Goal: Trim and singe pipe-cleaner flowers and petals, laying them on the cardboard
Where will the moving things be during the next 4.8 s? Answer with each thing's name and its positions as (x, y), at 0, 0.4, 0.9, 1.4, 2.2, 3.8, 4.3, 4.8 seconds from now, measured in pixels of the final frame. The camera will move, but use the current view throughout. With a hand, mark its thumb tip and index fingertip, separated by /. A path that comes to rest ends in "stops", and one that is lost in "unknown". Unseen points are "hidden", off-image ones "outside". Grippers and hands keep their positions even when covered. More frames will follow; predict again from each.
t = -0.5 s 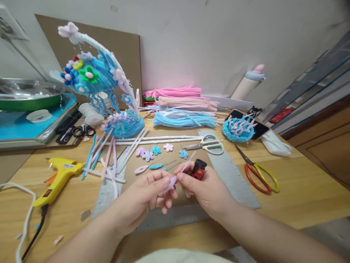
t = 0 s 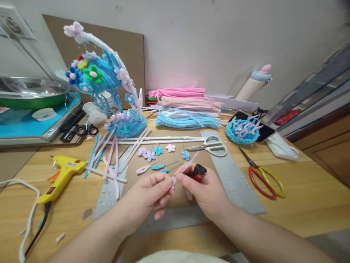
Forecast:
lilac pipe-cleaner petal with wire stem: (174, 180) (182, 170) (181, 168) (198, 150) (208, 148) hidden (180, 169) (180, 175)
red and black lighter: (199, 174) (214, 159) (210, 163) (225, 150) (240, 149) hidden (204, 158) (208, 163)
left hand: (179, 178)/(171, 194) (181, 204)/(177, 197) (178, 183)/(166, 202) (160, 210)/(182, 206) (215, 240)/(210, 204) unknown
right hand: (175, 173)/(177, 179) (190, 160)/(188, 163) (189, 159)/(190, 162) (206, 143)/(206, 146) (220, 141)/(216, 144) unknown

